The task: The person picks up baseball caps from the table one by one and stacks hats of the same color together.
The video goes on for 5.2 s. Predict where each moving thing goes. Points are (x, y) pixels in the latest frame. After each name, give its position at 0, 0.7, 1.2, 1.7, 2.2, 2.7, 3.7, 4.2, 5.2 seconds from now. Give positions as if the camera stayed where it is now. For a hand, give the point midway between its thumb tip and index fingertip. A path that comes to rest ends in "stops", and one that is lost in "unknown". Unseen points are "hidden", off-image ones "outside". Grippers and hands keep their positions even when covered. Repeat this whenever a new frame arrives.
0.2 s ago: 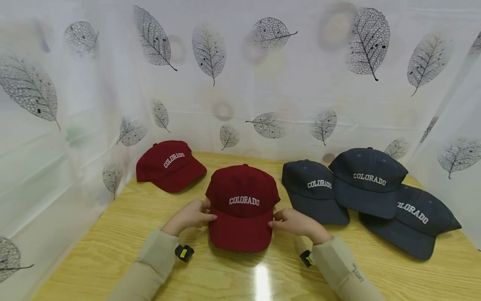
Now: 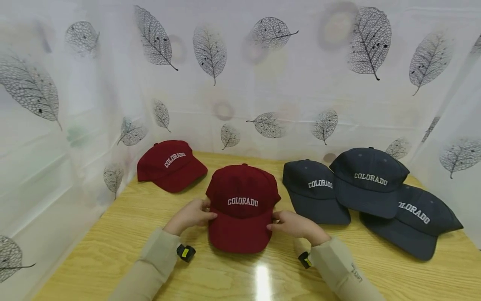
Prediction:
left hand: (215, 215) (216, 195) (234, 191) (236, 190) (236, 193) (218, 213) (216, 220) (217, 218) (213, 214)
right hand: (266, 226) (272, 201) (255, 194) (252, 194) (254, 197) (281, 202) (268, 215) (270, 214) (262, 211)

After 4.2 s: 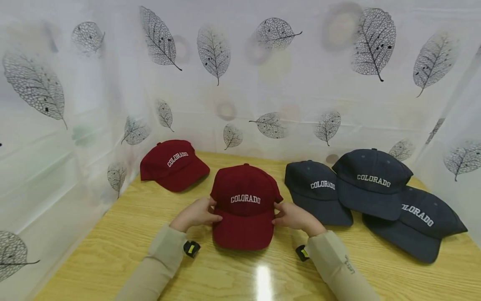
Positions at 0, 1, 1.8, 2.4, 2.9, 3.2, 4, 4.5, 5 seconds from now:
red Colorado baseball cap: (174, 165) (174, 165) (174, 165) (174, 165) (174, 162) (174, 162) (176, 165) (185, 160) (200, 149)
left hand: (219, 218) (216, 213) (210, 205) (201, 181) (198, 177) (194, 177) (183, 165) (177, 160) (180, 156)

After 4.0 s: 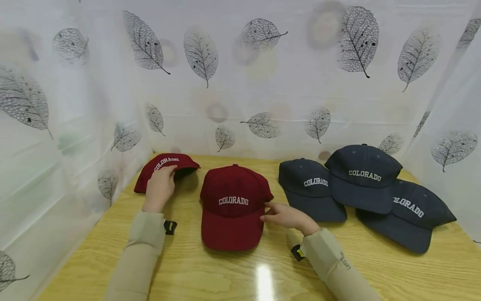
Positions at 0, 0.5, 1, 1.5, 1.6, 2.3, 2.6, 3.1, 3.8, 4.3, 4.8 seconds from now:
red Colorado baseball cap: (167, 169) (175, 164) (188, 152) (207, 156) (212, 159) (228, 173) (232, 178) (233, 189) (232, 199) (232, 197) (231, 185)
left hand: (175, 169) (168, 164) (169, 160) (178, 172) (185, 175) (224, 184) (233, 195) (237, 215) (227, 230) (230, 228) (227, 201)

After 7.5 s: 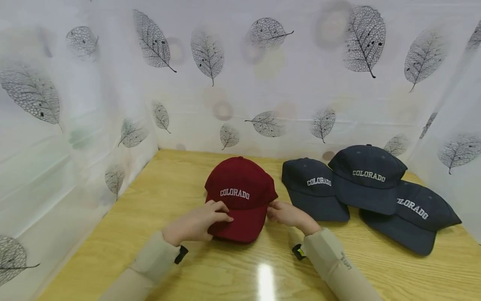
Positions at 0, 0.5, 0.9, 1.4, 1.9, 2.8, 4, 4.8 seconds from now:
left hand: (222, 229) (206, 200) (209, 203) (210, 202) (212, 202) (212, 202) (233, 190) (215, 206)
right hand: (266, 211) (267, 210) (266, 211) (263, 212) (261, 212) (261, 212) (246, 188) (268, 199)

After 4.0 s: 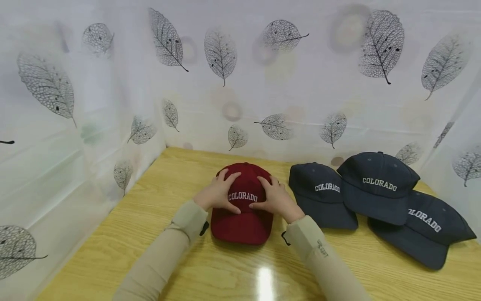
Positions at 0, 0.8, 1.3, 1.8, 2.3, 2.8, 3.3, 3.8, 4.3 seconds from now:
red Colorado baseball cap: (243, 203) (244, 202) (242, 202) (232, 193) (221, 184) stops
left hand: (240, 191) (222, 207) (216, 216) (208, 207) (200, 196) (198, 194) (209, 189) (242, 198) (263, 201)
right hand: (254, 190) (276, 202) (265, 214) (253, 205) (242, 197) (240, 196) (243, 198) (265, 204) (301, 209)

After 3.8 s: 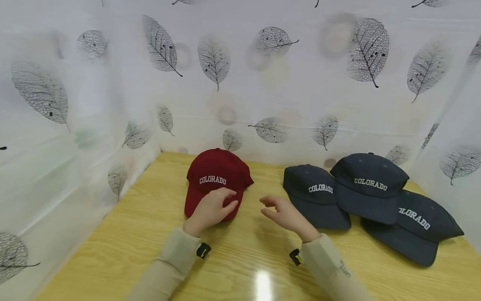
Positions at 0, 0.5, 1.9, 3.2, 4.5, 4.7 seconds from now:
navy Colorado baseball cap: (316, 196) (316, 196) (311, 194) (288, 179) (272, 191) (277, 202)
left hand: (236, 200) (257, 203) (261, 210) (249, 188) (254, 185) (259, 195)
right hand: (260, 206) (295, 209) (322, 220) (315, 198) (306, 215) (316, 202)

